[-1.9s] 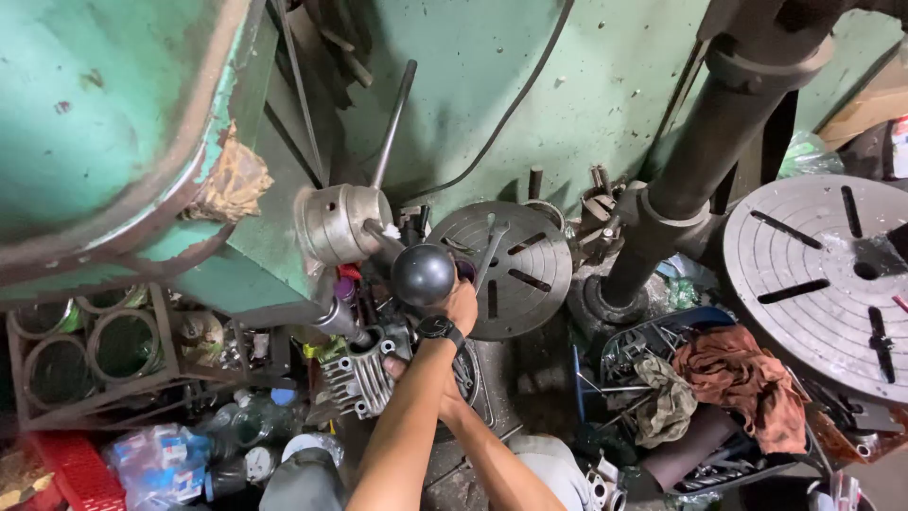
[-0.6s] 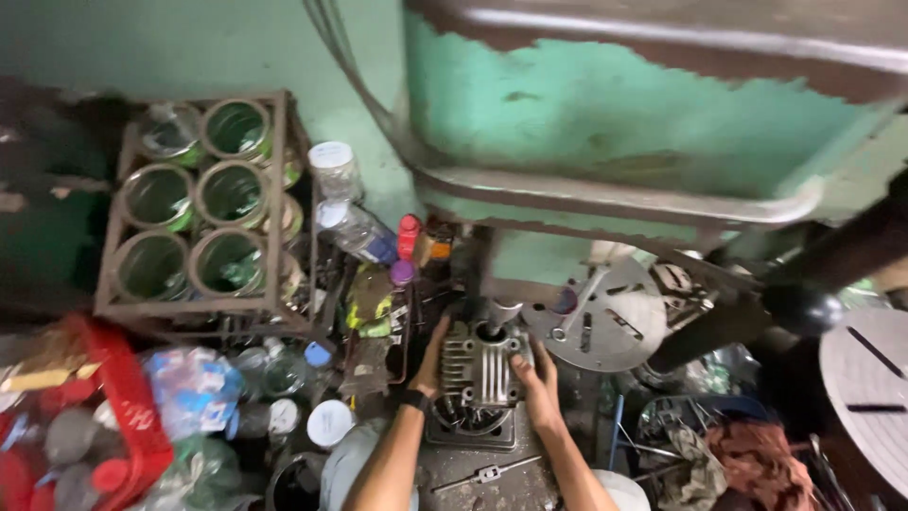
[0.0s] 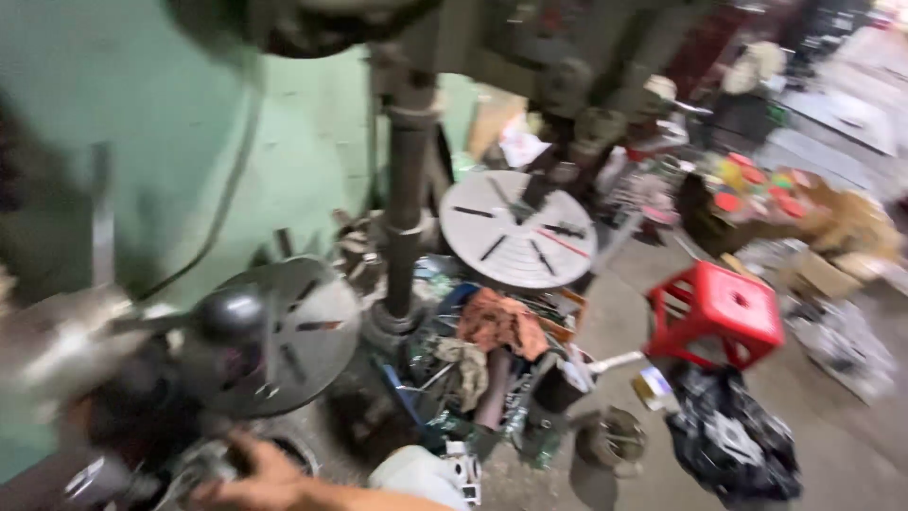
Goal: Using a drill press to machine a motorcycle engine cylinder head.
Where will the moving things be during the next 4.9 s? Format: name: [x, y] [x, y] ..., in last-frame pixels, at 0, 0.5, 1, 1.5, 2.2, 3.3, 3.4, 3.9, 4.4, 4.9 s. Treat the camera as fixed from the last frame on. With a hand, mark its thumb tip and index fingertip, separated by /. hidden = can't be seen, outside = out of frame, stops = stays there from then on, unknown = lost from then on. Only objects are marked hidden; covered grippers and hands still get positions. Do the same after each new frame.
finned aluminium cylinder head: [206, 476] [192, 467] outside [215, 507] outside [221, 500] [221, 498] [220, 486] [216, 497] [208, 497]
left hand: [217, 448]/[248, 465] [248, 433]/[275, 443] [132, 509]/[172, 489] [133, 507]/[170, 495] [125, 510]/[164, 502] [132, 509]/[172, 496] [130, 507]/[172, 495] [143, 494]/[171, 495] [126, 507]/[161, 495] outside
right hand: [209, 496]/[214, 434] [219, 490]/[218, 440] [237, 486]/[235, 426] [240, 467]/[249, 419] [237, 471]/[240, 422] [247, 463]/[255, 416] [248, 460]/[260, 412] [242, 455]/[247, 412] [241, 456]/[253, 415] [233, 461]/[248, 417]

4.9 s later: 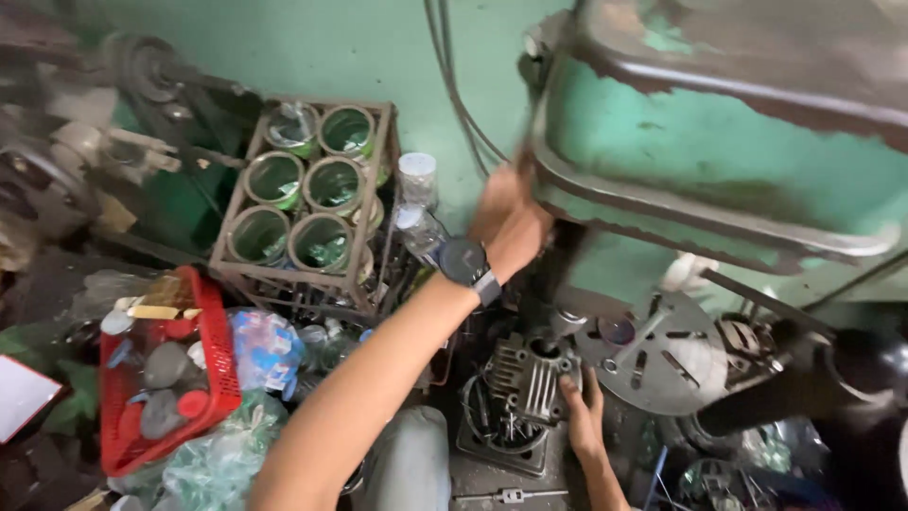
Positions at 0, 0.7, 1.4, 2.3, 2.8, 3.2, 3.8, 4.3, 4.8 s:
large steel combination wrench: [637, 338] [637, 338] [641, 333] [652, 446] [629, 465] [620, 451] [596, 428] [608, 430] [604, 378]
left hand: [552, 198]/[555, 162] [503, 311]/[498, 315] [504, 350]/[513, 360] [499, 346]/[512, 350] [513, 349]/[520, 357] [507, 346]/[516, 350] [500, 347]/[516, 355] [493, 356]/[514, 366] [494, 355]/[507, 360]
right hand: [568, 378]/[586, 364] [566, 375]/[586, 358] [594, 388]/[621, 357] [649, 492]/[633, 484] outside [630, 501]/[611, 510] [620, 468]/[602, 470] [642, 470]/[634, 496] [632, 383]/[633, 388]

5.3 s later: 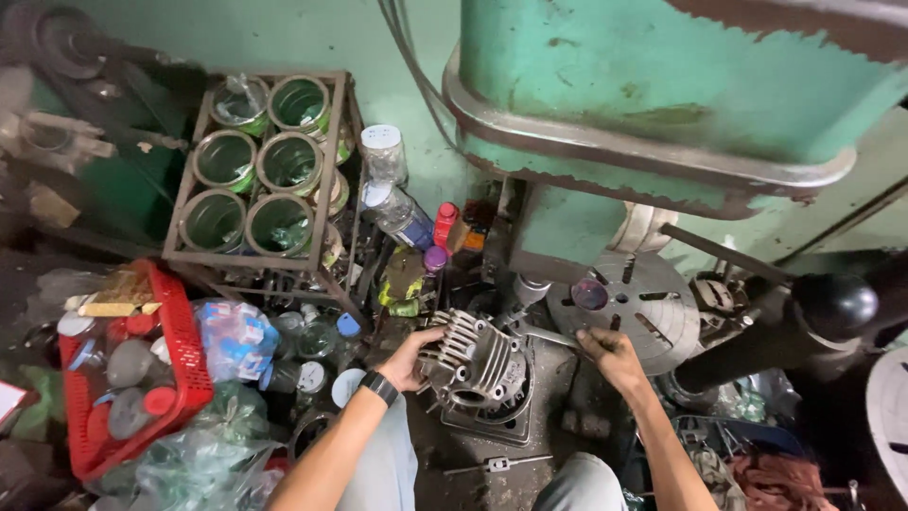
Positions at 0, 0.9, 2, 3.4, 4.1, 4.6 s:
finned aluminium cylinder head: [471, 359] [463, 344] [430, 319] [442, 335] [464, 346] [469, 345]
large steel combination wrench: [562, 339] [534, 418] [425, 282] [463, 266] [466, 428] [509, 487]
left hand: [443, 331]/[460, 343] [450, 329]/[465, 337] [445, 329]/[433, 305] [443, 352]/[436, 317] [443, 351]/[436, 322] [445, 353]/[450, 334]
right hand: [578, 336]/[588, 353] [539, 452]/[542, 408] [415, 265]/[426, 261] [435, 224]/[443, 225] [403, 474]/[393, 409] outside/[453, 455]

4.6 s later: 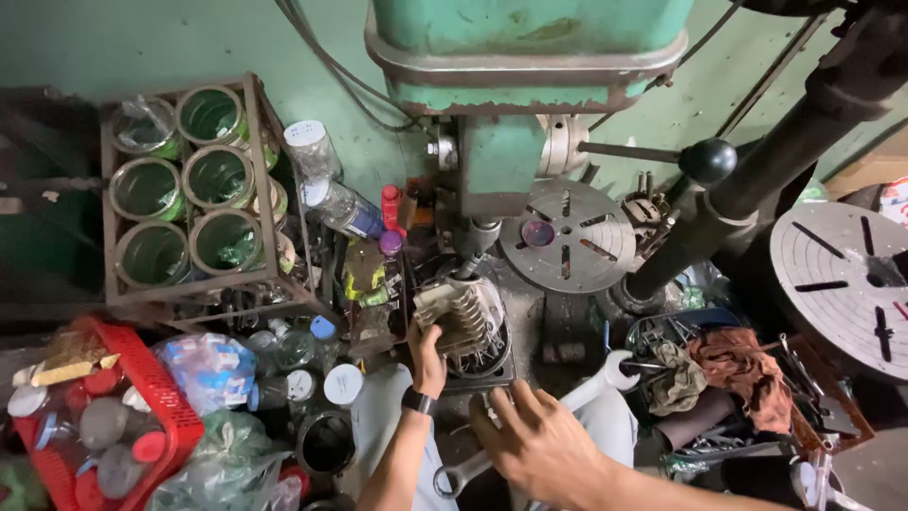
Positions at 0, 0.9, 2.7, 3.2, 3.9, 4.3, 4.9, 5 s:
finned aluminium cylinder head: [457, 317] [501, 409] [492, 403] [461, 329] [464, 306] stops
large steel combination wrench: [536, 424] [560, 378] [553, 434] [553, 387] [493, 259] stops
left hand: [437, 330]/[436, 312] [471, 372]/[486, 373] [440, 430]/[463, 421] [407, 323]/[432, 316] [424, 290]/[443, 289] [428, 289]/[445, 286] stops
right hand: [507, 463]/[478, 413] [547, 401]/[544, 354] [528, 432]/[532, 417] [531, 380]/[528, 375] [472, 264]/[488, 258] stops

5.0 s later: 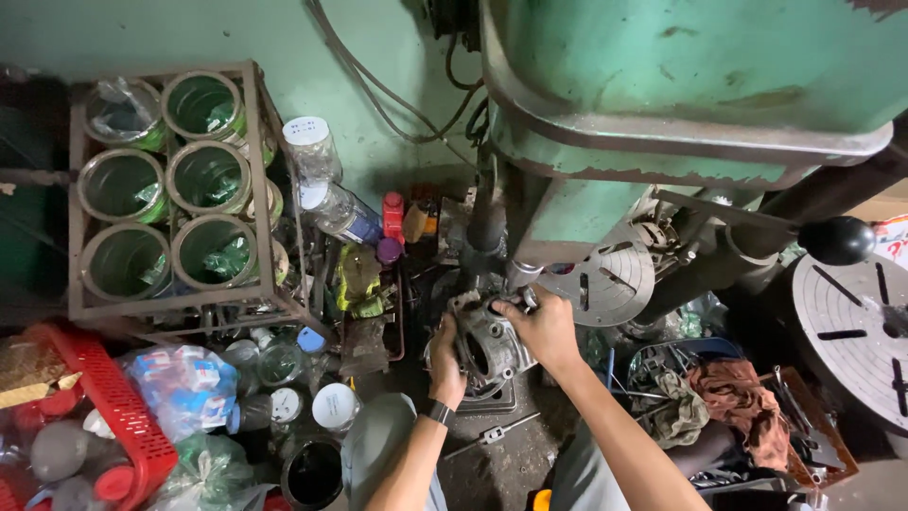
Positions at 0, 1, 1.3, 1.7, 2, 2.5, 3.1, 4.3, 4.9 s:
finned aluminium cylinder head: [490, 341] [486, 338] [482, 332] [473, 326] [469, 327] [471, 328] [485, 335] [509, 336] [486, 328]
large steel combination wrench: [528, 298] [535, 302] [581, 325] [630, 412] [546, 384] [526, 390] [557, 310] [578, 354] [592, 359]
left hand: [445, 316]/[464, 310] [441, 316]/[450, 309] [439, 314]/[448, 307] [436, 312]/[437, 304] [435, 312]/[434, 305] [436, 316]/[431, 306] [444, 315]/[450, 316] [453, 312]/[473, 310] [445, 308]/[453, 304]
right hand: [499, 306]/[520, 295] [499, 306]/[511, 299] [561, 315]/[567, 320] [599, 401]/[609, 394] [540, 404]/[537, 366] [519, 373]/[515, 363] [595, 300]/[588, 312] [565, 335]/[553, 357] [573, 359]/[570, 365]

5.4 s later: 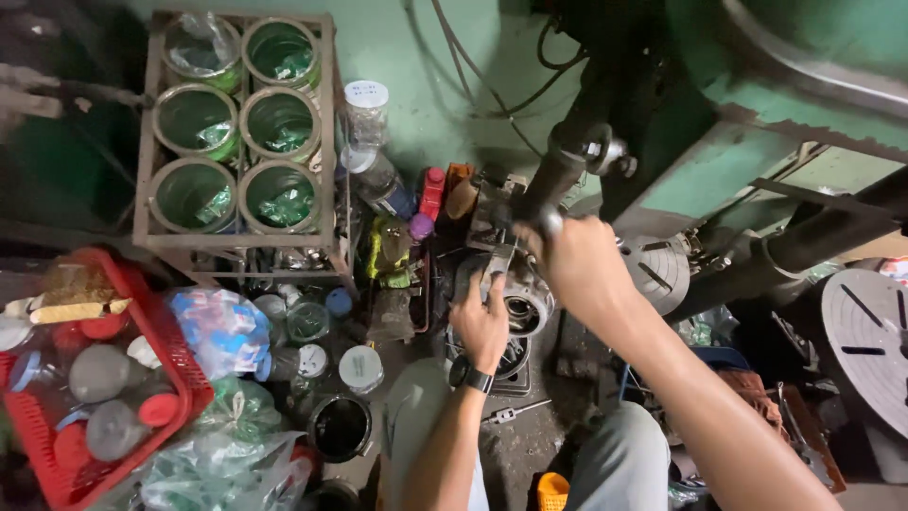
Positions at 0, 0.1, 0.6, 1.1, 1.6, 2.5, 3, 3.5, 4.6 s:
large steel combination wrench: [536, 227] [524, 220] [504, 203] [522, 231] [594, 304] [587, 284] [497, 195] [496, 199] [627, 386]
left hand: [498, 276]/[488, 268] [499, 278]/[485, 270] [502, 283]/[493, 271] [505, 278]/[495, 274] [493, 275]/[486, 276] [489, 282]/[486, 278] [490, 283]/[485, 282] stops
right hand: [525, 237]/[543, 239] [519, 222]/[542, 236] [516, 199]/[516, 199] [535, 249]/[544, 247] [615, 317]/[608, 308] [550, 277]/[570, 276] [512, 206]/[513, 206] [507, 206]/[510, 207] [608, 380]/[609, 371]

